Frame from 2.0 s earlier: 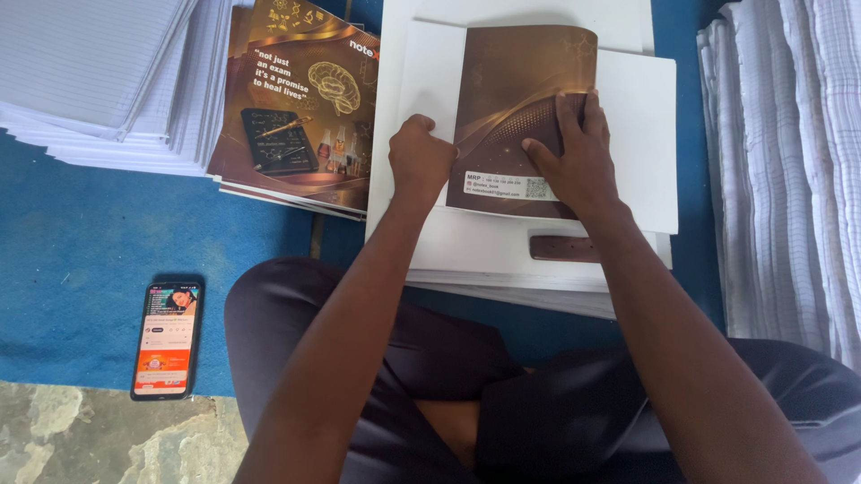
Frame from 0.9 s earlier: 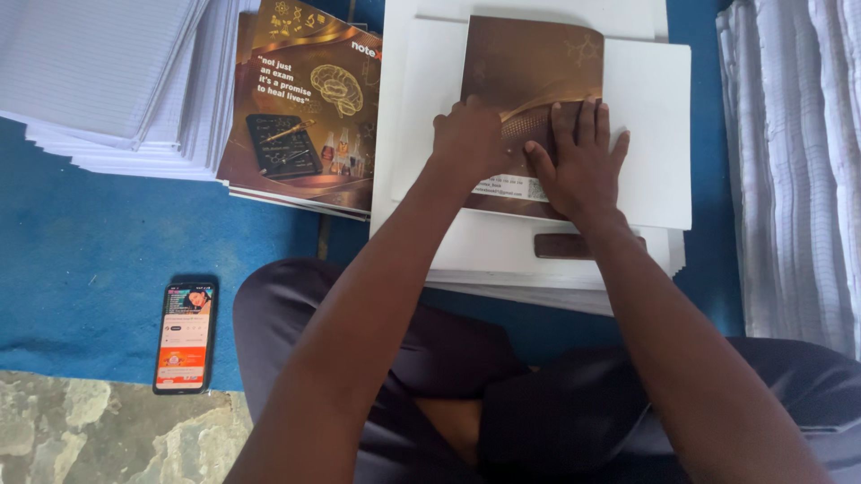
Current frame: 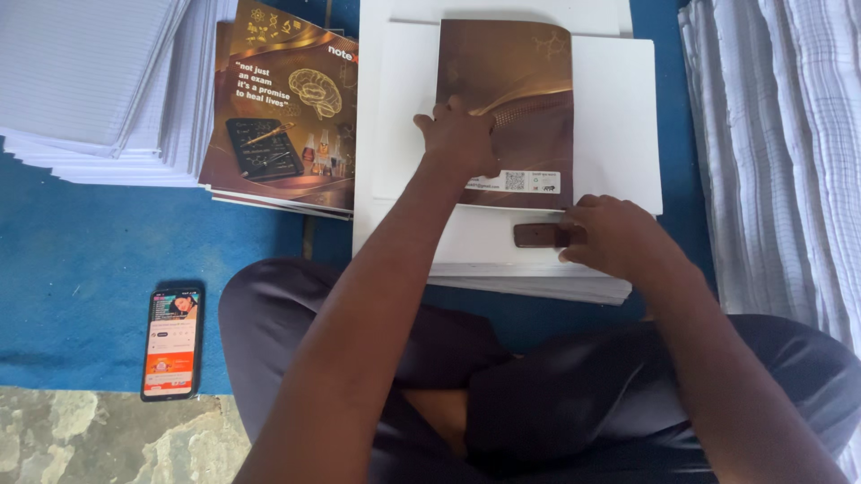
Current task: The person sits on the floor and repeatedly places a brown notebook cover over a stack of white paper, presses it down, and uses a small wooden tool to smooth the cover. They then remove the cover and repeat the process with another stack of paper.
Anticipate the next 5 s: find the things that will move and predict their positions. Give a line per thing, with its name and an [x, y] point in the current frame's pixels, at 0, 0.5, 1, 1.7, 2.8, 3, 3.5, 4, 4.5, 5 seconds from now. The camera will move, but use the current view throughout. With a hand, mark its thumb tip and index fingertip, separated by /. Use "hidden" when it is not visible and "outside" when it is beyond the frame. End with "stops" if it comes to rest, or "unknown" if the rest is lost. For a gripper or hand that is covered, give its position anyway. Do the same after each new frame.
dark wooden smoothing tool: [560, 235] [576, 204] [576, 188] [569, 85] [577, 67] [568, 108] [562, 185] [561, 217] [580, 234] [580, 234]
left hand: [486, 175]/[485, 131] [484, 172]/[488, 131] [486, 179]/[486, 137] [487, 176]/[486, 131] [486, 175]/[487, 130] [487, 172]/[488, 130] [486, 173]/[488, 129] [486, 176]/[491, 125] [487, 177]/[492, 121] [490, 168]/[481, 92]
right hand: [565, 253]/[566, 228] [589, 208]/[579, 192] [572, 201]/[572, 167] [567, 102]/[578, 70] [572, 84]/[585, 70] [568, 123]/[578, 95] [566, 199]/[562, 166] [562, 226]/[564, 216] [592, 194]/[589, 204] [579, 184]/[581, 185]

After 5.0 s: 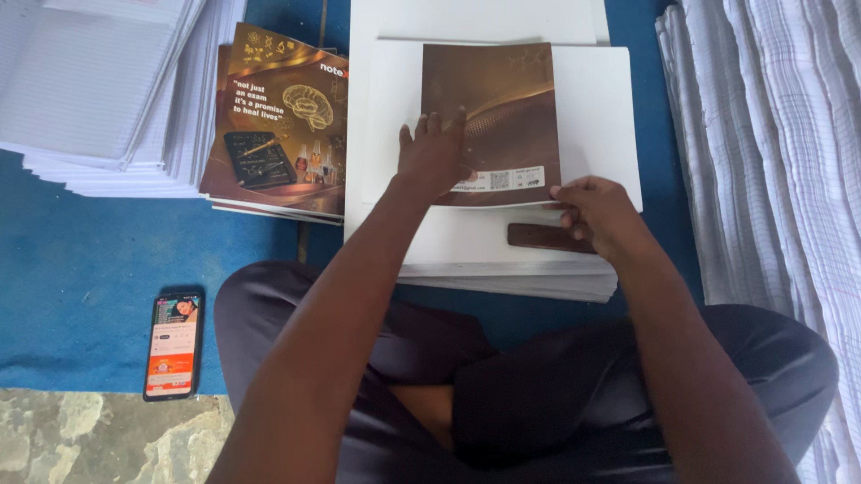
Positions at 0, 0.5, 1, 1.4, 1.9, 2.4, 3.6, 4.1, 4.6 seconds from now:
brown notebook cover with white inside: [490, 124] [474, 110] [413, 53] [285, 79] [269, 119] [281, 131] stops
brown notebook cover with white inside: [592, 124] [592, 124] [592, 124] [592, 124] [592, 124] [592, 124] [506, 112] [518, 116] [544, 116]
left hand: [472, 178]/[460, 106] [495, 176]/[510, 141] [380, 129]/[389, 93] [264, 141]/[262, 137] [263, 176]/[226, 180] [332, 147]/[320, 126] [376, 148]/[352, 140] [386, 166]/[374, 151] [418, 172]/[405, 154]
right hand: [554, 190]/[558, 192] [545, 174]/[549, 157] [535, 187]/[531, 176] [532, 191]/[530, 179] [533, 193]/[532, 180] [561, 181]/[581, 159] [651, 155]/[658, 149] [664, 148]/[664, 135] [618, 137]/[656, 85]

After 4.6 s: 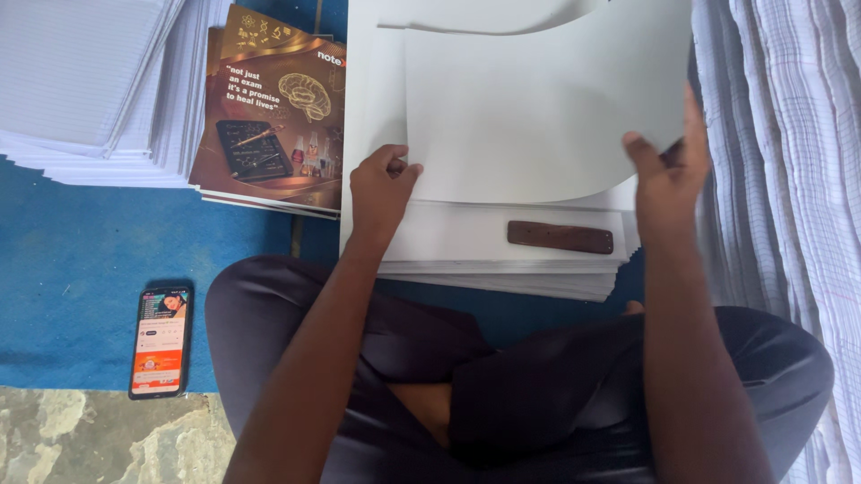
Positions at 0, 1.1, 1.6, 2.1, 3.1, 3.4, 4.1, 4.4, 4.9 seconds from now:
brown notebook cover with white inside: [552, 114] [494, 89] [478, 95] [486, 103] [478, 114] stops
left hand: [417, 168]/[405, 148] [430, 170]/[443, 152] [438, 144]/[427, 157] [441, 150]/[428, 152] [422, 157]/[401, 118] [419, 155]/[401, 116] [415, 148]/[421, 136] [428, 161]/[431, 151] [465, 191]/[446, 149]
right hand: [626, 137]/[667, 86] [481, 198]/[454, 146] [463, 176]/[470, 130] [507, 139]/[546, 85] [482, 146]/[535, 84] [480, 150]/[531, 88] [477, 152]/[524, 93] [476, 152]/[519, 97] [483, 151]/[520, 102]

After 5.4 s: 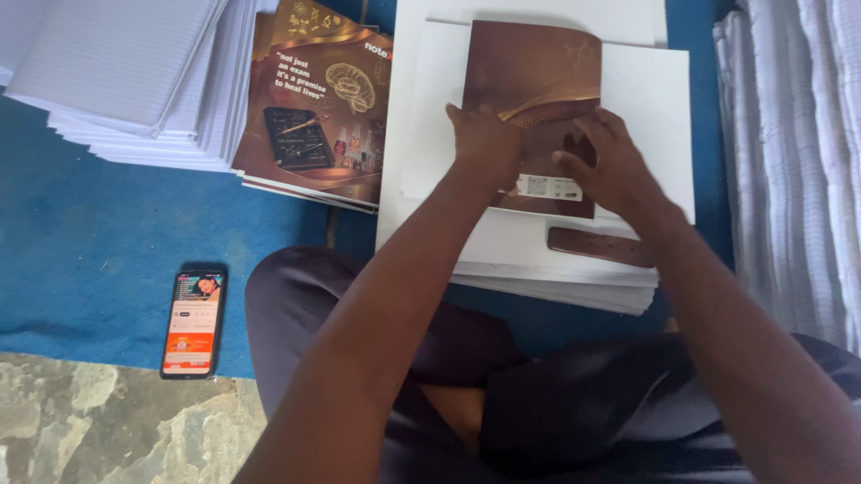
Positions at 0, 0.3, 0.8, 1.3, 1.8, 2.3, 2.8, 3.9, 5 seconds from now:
dark wooden smoothing tool: [600, 247] [597, 248] [600, 232] [604, 197] [603, 133] [603, 65] [602, 61] [584, 224] [605, 249]
right hand: [558, 157]/[577, 126] [597, 257]/[604, 232] [611, 236]/[601, 222] [597, 207]/[597, 173] [603, 151]/[608, 116] [605, 88]/[618, 53] [599, 81]/[613, 60] [587, 232]/[583, 213] [595, 207]/[596, 196]

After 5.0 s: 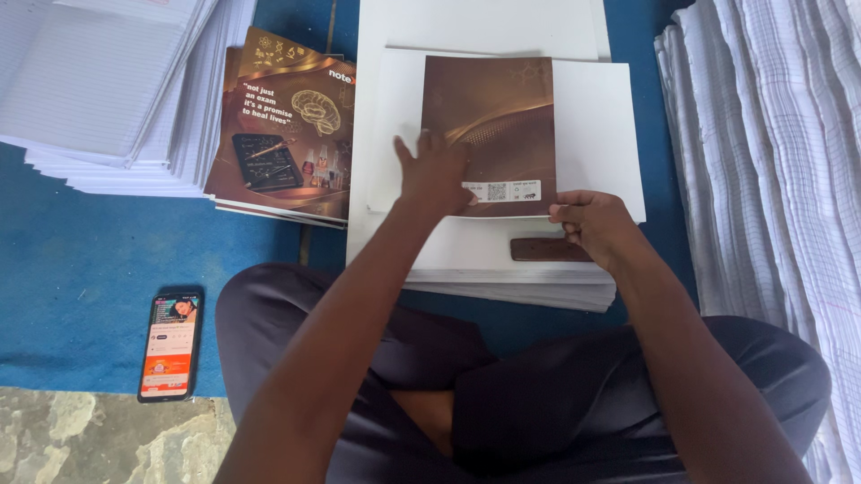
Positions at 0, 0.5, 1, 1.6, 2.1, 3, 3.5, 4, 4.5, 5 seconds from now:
brown notebook cover with white inside: [488, 136] [475, 113] [383, 61] [273, 100] [284, 115] [289, 130] stops
brown notebook cover with white inside: [592, 137] [592, 137] [592, 137] [592, 137] [592, 137] [592, 137] [515, 129] [514, 119] [541, 129] [535, 132]
left hand: [473, 202]/[464, 156] [478, 187]/[500, 154] [346, 125]/[343, 96] [260, 166]/[243, 152] [267, 174]/[200, 175] [411, 178]/[394, 158] [412, 176]/[397, 156] [352, 146]/[378, 157] [411, 178]/[399, 162] [444, 181]/[432, 160]
right hand: [551, 211]/[553, 201] [561, 175]/[550, 180] [561, 177]/[554, 191] [558, 181]/[551, 197] [563, 182]/[549, 192] [617, 182]/[650, 184] [643, 167]/[648, 161] [660, 161]/[654, 159] [676, 152]/[681, 134] [593, 163]/[627, 109]

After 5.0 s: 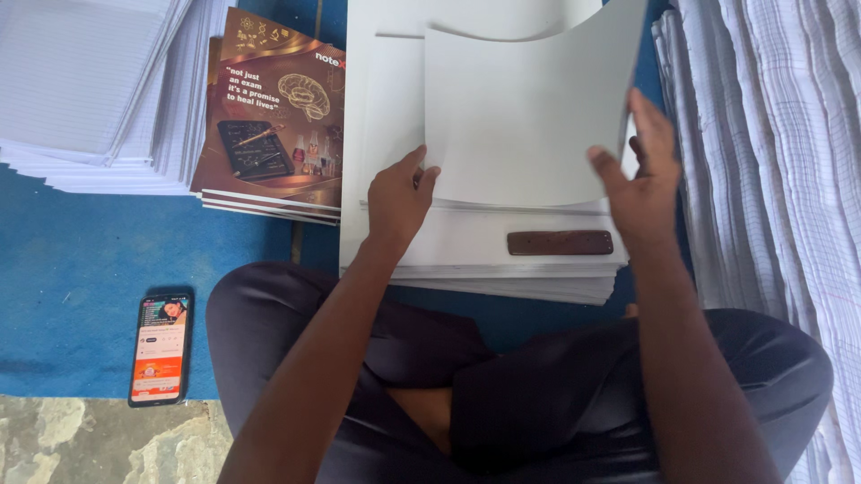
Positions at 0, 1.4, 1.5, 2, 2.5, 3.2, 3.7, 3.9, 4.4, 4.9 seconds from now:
brown notebook cover with white inside: [531, 118] [488, 95] [486, 99] [492, 102] [494, 108] [493, 112] [493, 117] [497, 119] [500, 116] [490, 114]
left hand: [436, 170]/[423, 148] [437, 146]/[433, 160] [436, 145]/[431, 159] [437, 155]/[421, 137] [434, 156]/[417, 134] [417, 149]/[411, 129] [419, 148]/[420, 129] [437, 154]/[439, 141] [462, 153]/[464, 136] [481, 187]/[474, 130]
right hand: [590, 152]/[627, 95] [452, 164]/[476, 119] [490, 126]/[520, 79] [510, 133]/[543, 87] [502, 133]/[536, 82] [497, 138]/[530, 87] [495, 141]/[525, 91] [496, 143]/[525, 96] [498, 144]/[525, 101] [494, 144]/[520, 105]

